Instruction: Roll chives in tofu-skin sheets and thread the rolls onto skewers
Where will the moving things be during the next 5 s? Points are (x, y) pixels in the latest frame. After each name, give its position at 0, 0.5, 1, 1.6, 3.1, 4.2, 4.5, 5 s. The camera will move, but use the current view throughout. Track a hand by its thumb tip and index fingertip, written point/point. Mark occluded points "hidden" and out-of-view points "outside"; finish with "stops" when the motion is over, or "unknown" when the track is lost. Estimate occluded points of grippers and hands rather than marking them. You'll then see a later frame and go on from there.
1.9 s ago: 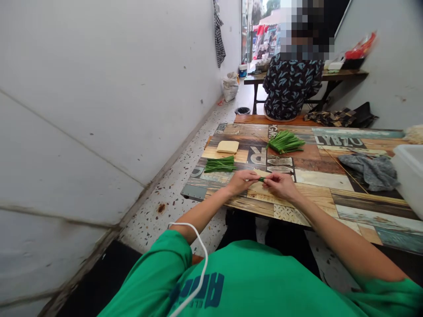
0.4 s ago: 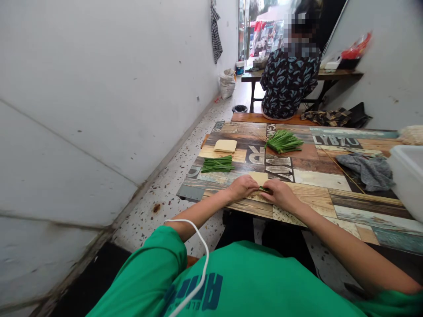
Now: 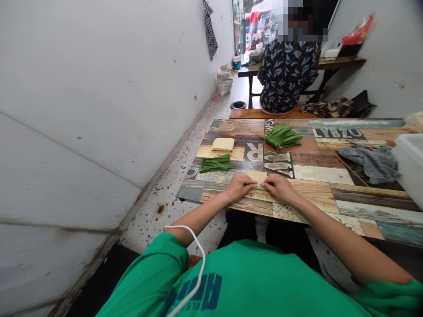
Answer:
left hand: (257, 186)/(258, 184) (256, 185)/(257, 187) (252, 181)/(255, 180) (254, 189)/(250, 189) (255, 187)/(252, 186) (256, 185)/(252, 187) (256, 184)/(254, 183) (257, 178)/(257, 179)

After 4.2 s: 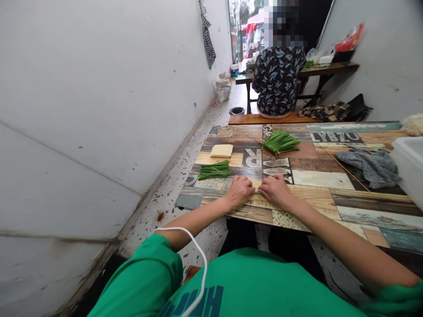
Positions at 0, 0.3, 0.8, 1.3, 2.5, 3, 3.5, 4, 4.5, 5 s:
tofu-skin sheet: (256, 185) (256, 184) (257, 182) (259, 179) (266, 182) (266, 182) (266, 182) (266, 181) (267, 183) (322, 167)
bamboo skewer: (352, 173) (352, 173) (352, 173) (352, 173) hidden (285, 208) (285, 206) (281, 203) (276, 193) (334, 177)
left hand: (255, 192)/(251, 194) (255, 190)/(253, 190) (256, 184)/(256, 185) (257, 182)/(256, 182) (263, 183)/(261, 185) (263, 183)/(261, 186) (264, 183)/(261, 185) (264, 183)/(261, 186) (262, 184)/(260, 187) (312, 173)/(310, 174)

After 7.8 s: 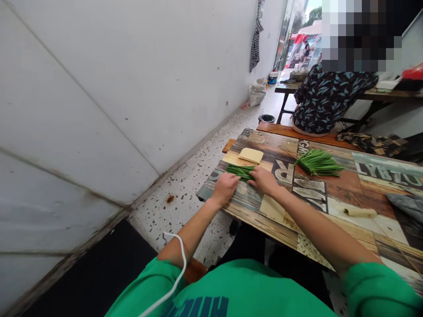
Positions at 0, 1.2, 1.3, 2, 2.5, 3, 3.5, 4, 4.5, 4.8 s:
small bunch of chives: (243, 177) (260, 166) (261, 165) (260, 177) (244, 196) (235, 186) (239, 183) (250, 182) (257, 182) (260, 184)
left hand: (240, 183)/(244, 182) (258, 168)/(257, 172) (260, 166)/(260, 170) (263, 178)/(262, 176) (244, 198)/(243, 195) (233, 187)/(234, 184) (247, 185)/(245, 182) (251, 183)/(249, 179) (257, 184)/(257, 180) (259, 186)/(260, 183)

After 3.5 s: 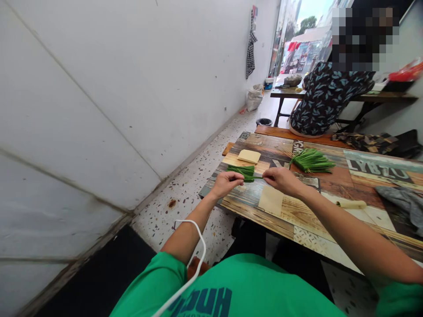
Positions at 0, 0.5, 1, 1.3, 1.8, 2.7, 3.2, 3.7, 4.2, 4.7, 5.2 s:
tofu-skin sheet: (271, 200) (271, 200) (271, 200) (271, 200) (271, 200) (276, 195) (278, 195) (280, 195) stops
small bunch of chives: (238, 180) (248, 179) (255, 179) (258, 181) (272, 196) (270, 205) hidden hidden hidden hidden hidden
left hand: (245, 182)/(243, 179) (249, 180)/(247, 177) (254, 180)/(254, 177) (256, 183)/(258, 180) (270, 196)/(271, 193) (268, 211)/(267, 211) (268, 205)/(272, 200) (271, 208)/(271, 208) (274, 206)/(269, 207) (272, 204)/(269, 202) (270, 203)/(268, 205)
right hand: (265, 178)/(263, 181) (269, 181)/(268, 185) (256, 185)/(254, 188) (259, 190)/(255, 195) (272, 198)/(270, 197) (272, 211)/(274, 212) (274, 205)/(273, 209) (272, 204)/(274, 209) (274, 207)/(273, 208) stops

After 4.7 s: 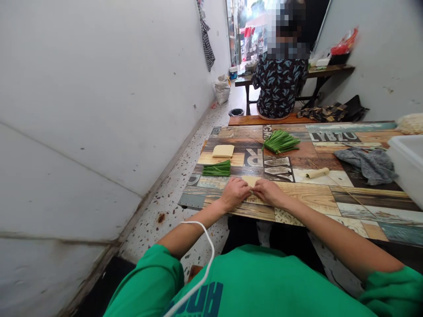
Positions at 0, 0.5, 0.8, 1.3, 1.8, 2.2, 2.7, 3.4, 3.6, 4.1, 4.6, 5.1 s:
tofu-skin sheet: (317, 173) (317, 173) (317, 173) (317, 173) (317, 173) (317, 173) (317, 173) (317, 173) (317, 173) (317, 173) (316, 173) (278, 196)
bamboo skewer: (349, 195) (349, 195) (349, 195) (349, 195) (349, 195) (349, 195) (349, 195) (349, 195) (349, 195) (349, 195) (336, 183) (295, 208)
left hand: (252, 193)/(250, 191) (250, 192)/(249, 194) (250, 192)/(249, 191) (251, 192)/(247, 194) (252, 189)/(250, 190) (251, 186)/(251, 187) (252, 183)/(252, 184) (253, 181)/(252, 182) (254, 181)/(253, 183) (256, 181)/(254, 182) stops
right hand: (253, 191)/(254, 197) (253, 193)/(254, 194) (254, 190)/(254, 195) (253, 189)/(254, 193) (253, 188)/(255, 192) (254, 188)/(256, 190) (255, 185)/(258, 189) (257, 182)/(259, 187) (257, 182)/(257, 183) (263, 178)/(262, 179) (341, 185)/(338, 187) (302, 209)/(297, 210)

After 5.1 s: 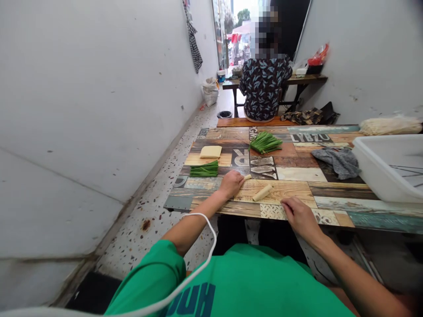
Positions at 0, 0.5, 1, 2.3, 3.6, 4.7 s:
tofu-skin sheet: (262, 193) (258, 195) (256, 193) (287, 168) hidden hidden
tofu-skin sheet: (245, 178) (245, 177) (246, 177) (281, 165) hidden hidden
tofu-skin sheet: hidden hidden hidden hidden (210, 150) (221, 147)
bamboo skewer: (277, 202) (272, 203) (270, 199) (300, 174) hidden hidden
left hand: (245, 179)/(242, 183) (245, 178)/(241, 183) (245, 178)/(241, 183) (283, 172)/(278, 172) (201, 174)/(205, 173) (203, 176)/(206, 176)
right hand: (284, 204)/(280, 205) (278, 205)/(275, 206) (276, 203)/(272, 205) (303, 179)/(298, 181) (218, 149)/(219, 151) (223, 141)/(224, 143)

